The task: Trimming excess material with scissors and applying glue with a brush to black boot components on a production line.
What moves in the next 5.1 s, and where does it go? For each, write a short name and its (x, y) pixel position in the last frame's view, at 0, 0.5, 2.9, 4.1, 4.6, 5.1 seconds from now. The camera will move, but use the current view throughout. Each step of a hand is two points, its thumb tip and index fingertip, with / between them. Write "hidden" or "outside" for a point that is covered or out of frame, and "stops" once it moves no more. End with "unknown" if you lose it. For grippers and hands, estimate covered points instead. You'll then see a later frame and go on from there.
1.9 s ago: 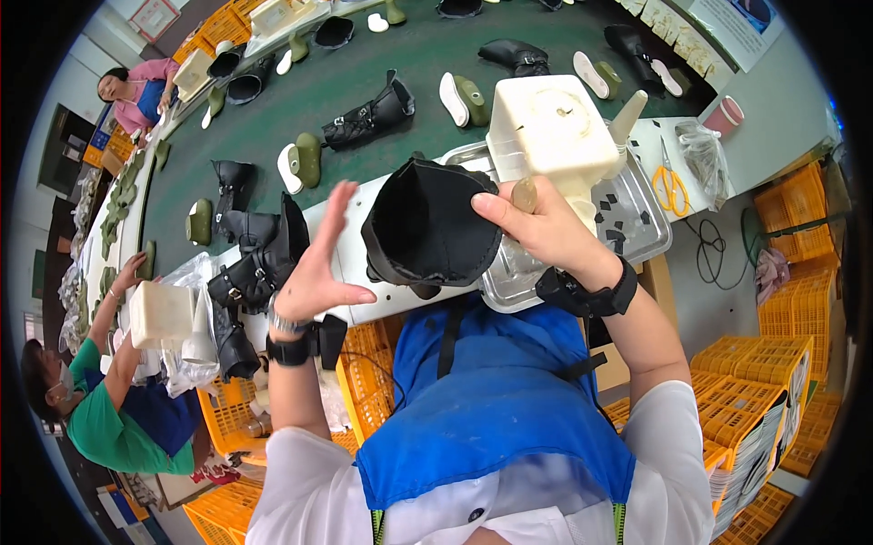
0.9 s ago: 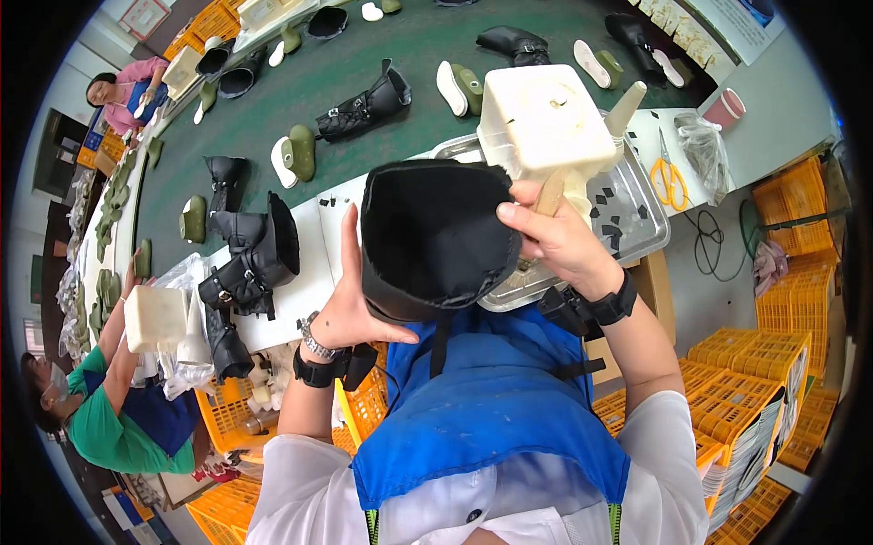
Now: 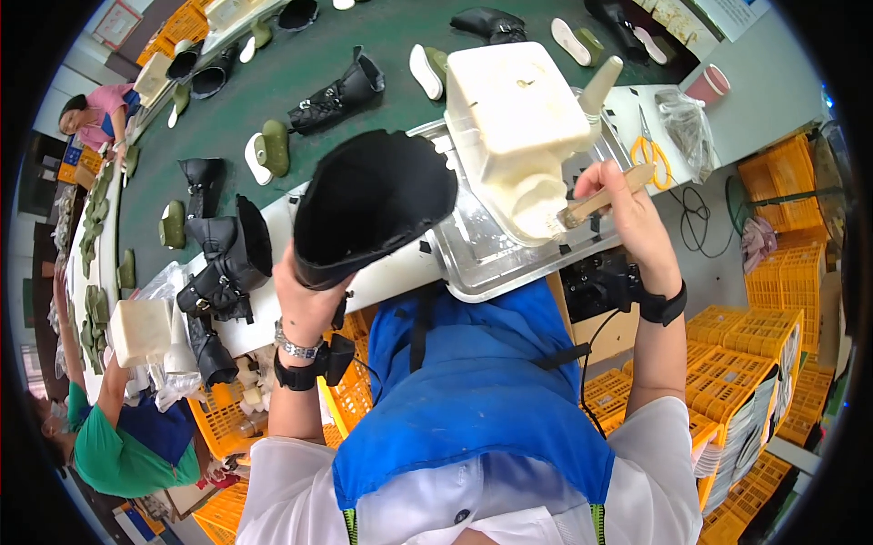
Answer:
black boot upper: (368, 204) (409, 218) (416, 230) (387, 216) (388, 223) (334, 185)
wooden-handled glue brush: (603, 198) (588, 200) (555, 171) (513, 234) (519, 217) (520, 226)
left hand: (355, 268)/(325, 230) (382, 269)/(360, 212) (401, 261)/(380, 224) (376, 235)/(369, 207) (373, 245)/(358, 213) (342, 232)/(288, 199)
right hand: (606, 163)/(581, 191) (573, 200)/(571, 202) (526, 176)/(526, 177) (485, 236)/(484, 235) (494, 214)/(497, 210) (510, 230)/(508, 224)

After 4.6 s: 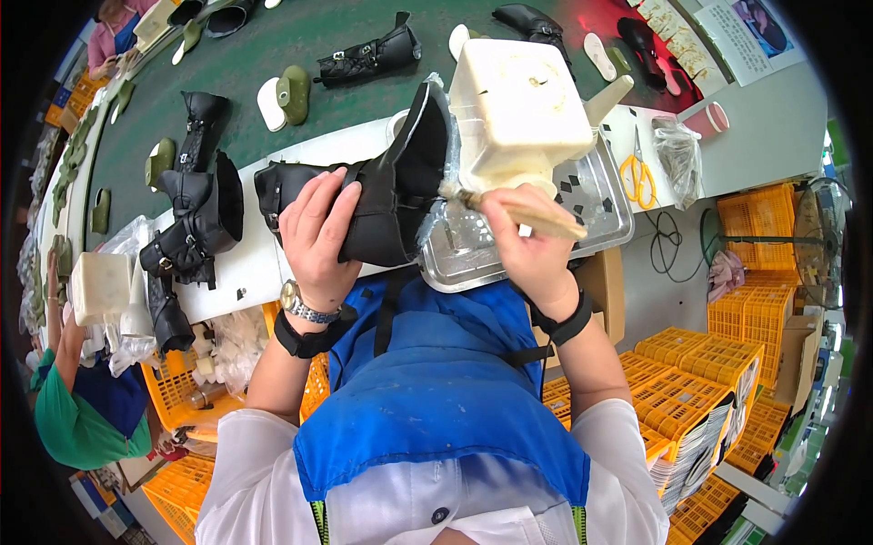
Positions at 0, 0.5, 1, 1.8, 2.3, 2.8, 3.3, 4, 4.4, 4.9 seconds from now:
black boot upper: (375, 198) (323, 151) (323, 183) (432, 256) (443, 274) (441, 278) (438, 273) (415, 229) (134, 151) (105, 130)
wooden-handled glue brush: (513, 211) (506, 221) (566, 217) (594, 175) (535, 212) (549, 203) (551, 185) (621, 179) (558, 200) (544, 191)
left hand: (355, 219)/(347, 183) (323, 201)/(272, 159) (279, 196)/(311, 174) (415, 233)/(435, 236) (411, 232)/(436, 239) (396, 250)/(415, 241) (386, 267)/(403, 233) (352, 252)/(355, 199) (122, 187)/(114, 161) (106, 154)/(89, 148)
right hand: (488, 204)/(492, 201) (495, 223)/(493, 217) (551, 215)/(544, 216) (587, 164)/(572, 170) (505, 214)/(516, 212) (519, 216)/(528, 217) (517, 186)/(522, 196) (608, 167)/(597, 174) (556, 197)/(559, 198) (614, 207)/(608, 204)

